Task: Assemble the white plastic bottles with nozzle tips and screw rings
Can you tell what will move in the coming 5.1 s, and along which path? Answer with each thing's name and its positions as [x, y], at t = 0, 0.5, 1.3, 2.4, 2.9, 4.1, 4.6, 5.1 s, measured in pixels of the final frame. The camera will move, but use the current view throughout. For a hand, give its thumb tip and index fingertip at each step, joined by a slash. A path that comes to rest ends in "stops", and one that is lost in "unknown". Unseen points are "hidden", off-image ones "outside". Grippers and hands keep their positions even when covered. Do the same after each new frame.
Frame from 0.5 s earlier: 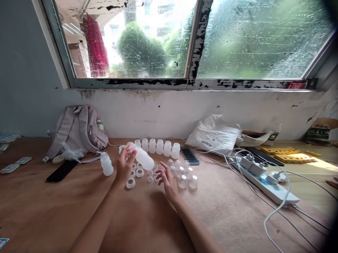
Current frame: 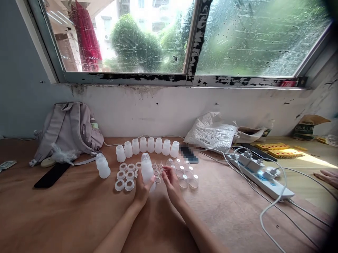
white plastic bottle: [148, 174] [168, 205] [156, 184] [147, 186] [154, 190] [120, 159] [113, 159] [113, 160]
white screw ring: [146, 161] [175, 190] [157, 170] [151, 168] [161, 174] [155, 175] [154, 181] [145, 197]
clear nozzle tip: hidden [177, 184] [158, 164] [152, 161] [162, 169] [157, 169] [155, 175] [146, 191]
clear dome cap: [145, 156] [185, 159] hidden hidden hidden hidden hidden [175, 180]
left hand: [155, 176]/[151, 170] [173, 210]/[175, 199] [164, 185]/[159, 177] [146, 182]/[155, 178] [152, 175]/[165, 180] [126, 160]/[123, 152] [118, 159]/[114, 151] [119, 159]/[114, 150]
right hand: [163, 172]/[162, 167] [190, 158]/[187, 154] [162, 168]/[161, 159] [158, 167]/[158, 163] [164, 163]/[162, 166] [161, 166]/[158, 167] [155, 171]/[155, 175] [143, 199]/[142, 190]

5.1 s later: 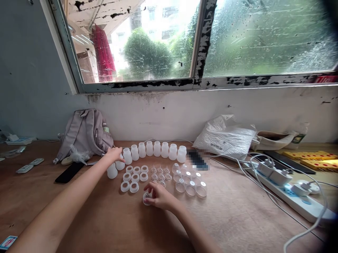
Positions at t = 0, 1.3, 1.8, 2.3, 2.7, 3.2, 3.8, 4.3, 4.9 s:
white plastic bottle: [112, 171] [112, 171] [112, 171] [112, 171] [111, 167] [126, 170] [153, 198] [150, 201] [157, 197]
white screw ring: [147, 199] [147, 189] [144, 186] stops
white screw ring: [108, 160] [108, 160] [108, 160] [108, 160] [108, 159] [122, 160] [155, 179] [156, 184] [160, 180]
clear nozzle tip: [149, 194] [150, 181] [166, 179] [166, 184] stops
clear dome cap: [107, 157] [107, 157] [107, 157] [107, 157] [107, 156] [121, 157] [156, 173] [158, 177] [161, 174]
left hand: [125, 161]/[122, 153] [151, 192]/[152, 189] [146, 191]/[145, 181] [146, 190]/[142, 178] [119, 166]/[105, 163] [131, 173]/[127, 168] [152, 188]/[161, 191] [149, 198]/[161, 196] [161, 201]/[163, 192]
right hand: [146, 201]/[145, 192] [153, 180]/[155, 182] [170, 180]/[167, 177] [173, 183]/[169, 183] [173, 183]/[169, 182] [154, 178]/[153, 168] [162, 168]/[157, 168] [155, 173]/[153, 174] [156, 172]/[157, 172]

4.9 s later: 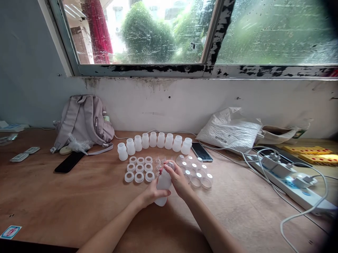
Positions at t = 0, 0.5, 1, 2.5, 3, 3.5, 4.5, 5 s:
white plastic bottle: [163, 188] [165, 186] [160, 193] [158, 187] [158, 184] [158, 185] [154, 188] [109, 162]
white screw ring: [168, 172] [169, 174] [170, 176] [161, 173] [160, 170] [161, 172] [162, 173] [163, 167]
clear dome cap: [170, 167] [172, 167] [173, 168] [216, 171] [214, 171] stops
left hand: [170, 193]/[170, 184] [171, 194]/[170, 182] [160, 193]/[172, 192] [162, 186]/[167, 180] [166, 187]/[163, 181] [164, 190]/[163, 180] [155, 189]/[166, 186] [114, 161]/[114, 159]
right hand: [166, 164]/[166, 165] [167, 164]/[169, 165] [169, 164]/[168, 166] [213, 167]/[217, 165] [201, 160]/[201, 157] [154, 168]/[157, 170] [166, 165]/[167, 169] [170, 161]/[168, 161]

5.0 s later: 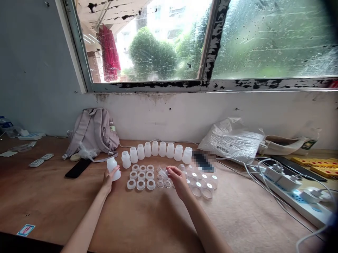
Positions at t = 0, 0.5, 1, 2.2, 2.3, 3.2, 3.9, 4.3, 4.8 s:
white screw ring: [163, 175] [162, 176] [158, 179] [146, 191] [145, 190] [124, 181] stops
clear nozzle tip: [165, 171] [165, 172] [161, 175] [149, 187] [148, 187] [147, 190] [160, 158] [160, 164] [159, 165]
left hand: [118, 168]/[118, 166] [121, 168]/[117, 163] [126, 176]/[124, 167] [148, 197]/[151, 186] [147, 196]/[151, 186] [126, 184]/[125, 182] [124, 186]/[126, 185] stops
right hand: [169, 170]/[167, 169] [168, 171]/[166, 171] [163, 174]/[164, 176] [149, 188]/[151, 191] [150, 189]/[149, 190] [148, 194]/[147, 190] [159, 158]/[161, 155] [159, 164]/[160, 162] [167, 187]/[164, 188]

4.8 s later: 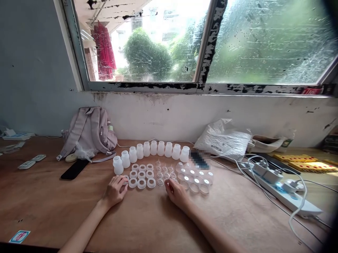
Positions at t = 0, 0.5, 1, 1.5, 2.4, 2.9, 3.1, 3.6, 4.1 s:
white screw ring: [151, 183] [151, 183] [152, 183] [165, 182] [168, 183] [169, 185] [170, 185] stops
clear nozzle tip: hidden hidden [175, 182] [169, 182] [168, 183] [169, 185] [170, 185] [170, 186] [168, 188]
left hand: [126, 185]/[129, 184] [159, 179]/[156, 175] [157, 185]/[156, 178] [167, 185]/[164, 176] [167, 181]/[170, 176] [168, 183]/[171, 178] [168, 185]/[171, 180] [168, 186]/[172, 182] [166, 184]/[170, 183]
right hand: [168, 184]/[165, 185] [169, 183]/[169, 179] [170, 180]/[171, 177] [170, 186]/[169, 179] [169, 182]/[170, 181] [170, 183]/[173, 185] [170, 184]/[173, 185] [171, 186]/[174, 186] [168, 186]/[167, 182]

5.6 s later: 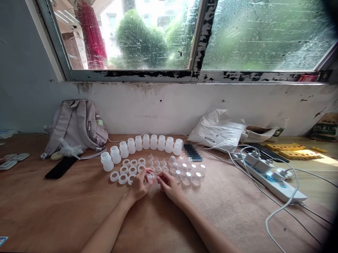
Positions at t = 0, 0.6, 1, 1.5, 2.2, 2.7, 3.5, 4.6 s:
white plastic bottle: [107, 162] [107, 161] [101, 161] [146, 175] [148, 178] [148, 180] [153, 181] [155, 180]
white screw ring: [150, 178] [152, 175] [152, 175] [161, 170] [159, 174] [159, 177] [160, 176] [164, 174]
clear nozzle tip: [154, 178] [157, 175] [156, 175] [164, 171] [163, 173] [163, 177] [165, 174] [167, 172]
left hand: [154, 179]/[153, 172] [117, 161]/[107, 156] [108, 159]/[99, 160] [147, 182]/[146, 169] [149, 185]/[150, 171] [151, 187]/[151, 172] [155, 186]/[156, 179] [162, 187]/[161, 177]
right hand: [157, 177]/[159, 181] [159, 176]/[161, 177] [160, 176]/[161, 178] [168, 170]/[168, 170] [165, 172]/[165, 173] [165, 171]/[171, 182] [164, 174]/[161, 167] [164, 176]/[160, 168]

